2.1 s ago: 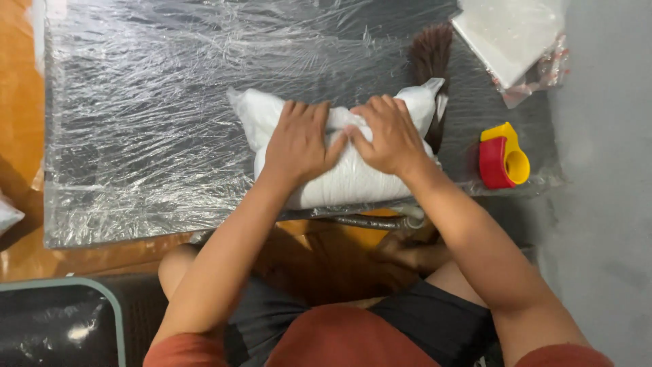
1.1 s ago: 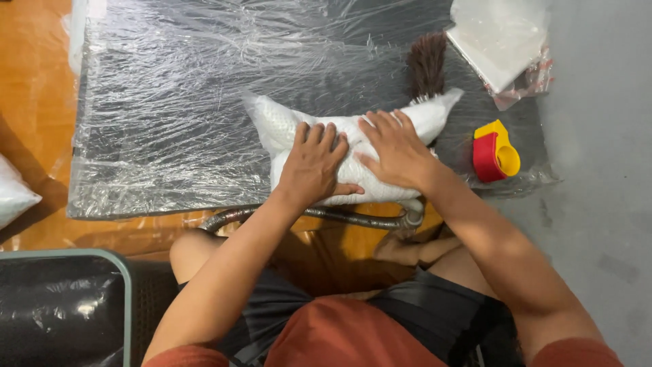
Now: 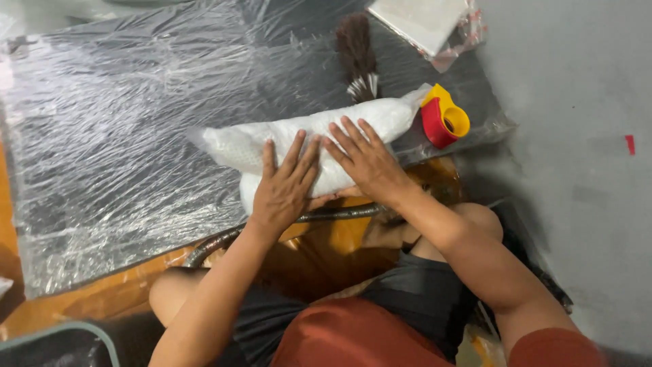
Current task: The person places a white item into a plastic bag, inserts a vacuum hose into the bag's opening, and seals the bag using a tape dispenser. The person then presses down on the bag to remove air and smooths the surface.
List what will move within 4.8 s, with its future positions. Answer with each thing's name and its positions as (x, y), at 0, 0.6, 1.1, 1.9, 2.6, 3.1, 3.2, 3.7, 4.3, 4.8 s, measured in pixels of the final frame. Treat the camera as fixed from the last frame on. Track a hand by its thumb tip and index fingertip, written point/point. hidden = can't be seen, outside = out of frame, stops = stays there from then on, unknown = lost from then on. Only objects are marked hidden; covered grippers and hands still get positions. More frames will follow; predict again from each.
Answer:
white pillow in clear plastic bag: (314, 153) (310, 153) (307, 150) (302, 145) (303, 145) (301, 145) (306, 140) (320, 145) (327, 142) (327, 141)
left hand: (338, 195)/(320, 151) (333, 196)/(327, 148) (335, 189)/(322, 142) (322, 204)/(345, 165) (320, 196)/(340, 169) (316, 190)/(339, 169) (320, 191)/(339, 169) (312, 189)/(331, 171) (326, 199)/(341, 168) (325, 197)/(339, 166)
right hand: (338, 193)/(321, 142) (340, 192)/(323, 136) (337, 189)/(323, 122) (328, 194)/(319, 118) (328, 194)/(320, 121) (412, 181)/(452, 146) (508, 180)/(543, 160) outside outside outside

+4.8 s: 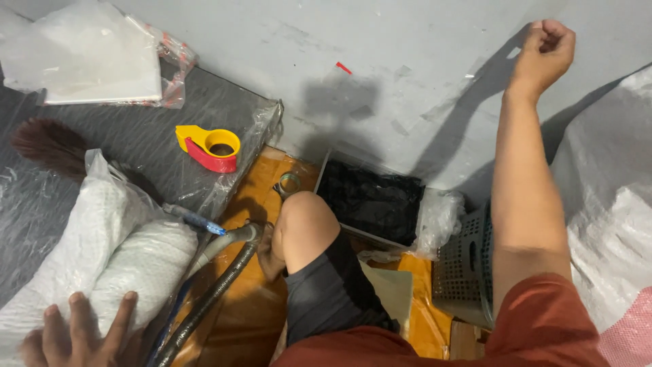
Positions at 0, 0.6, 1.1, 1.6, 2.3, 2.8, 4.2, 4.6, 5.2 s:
white pillow in clear plastic bag: (87, 285) (82, 287) (78, 290) (81, 287) (65, 301) (72, 312) stops
strip of clear tape: hidden (546, 13) (549, 8) (563, 5) outside hidden hidden outside (36, 189)
left hand: (145, 328)/(127, 292) (145, 330)/(127, 292) (147, 330)/(125, 293) (144, 329)/(125, 292) (142, 327)/(130, 295) (132, 322)/(143, 284) (149, 327)/(146, 290) (134, 327)/(143, 288) (129, 319)/(141, 282)
right hand: (544, 26)/(549, 28) (533, 34)/(534, 46) (532, 29)/(535, 57) (539, 37)/(540, 30) outside/(580, 12) (402, 42)/(385, 28) unknown

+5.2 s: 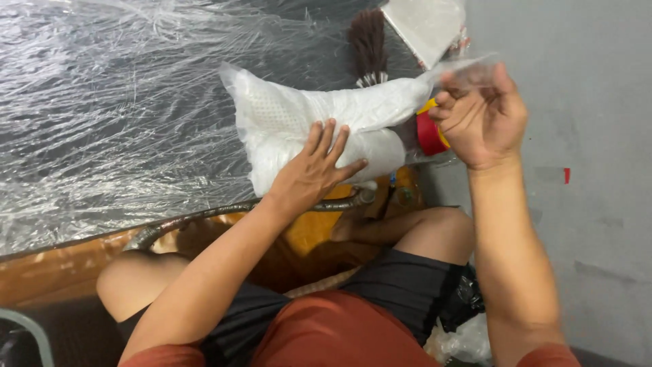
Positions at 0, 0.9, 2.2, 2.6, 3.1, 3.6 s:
strip of clear tape: (467, 69) (406, 112) (364, 160) (366, 161) (371, 173) (381, 158)
left hand: (334, 171)/(369, 160) (335, 188)/(353, 141) (352, 148)/(345, 137) (353, 146)/(343, 136) (356, 153)/(345, 137) (362, 160)/(346, 133)
right hand: (497, 68)/(465, 79) (426, 111)/(410, 103) (388, 161)/(376, 153) (392, 167)/(384, 163) (407, 177)/(401, 179) (414, 159)/(422, 168)

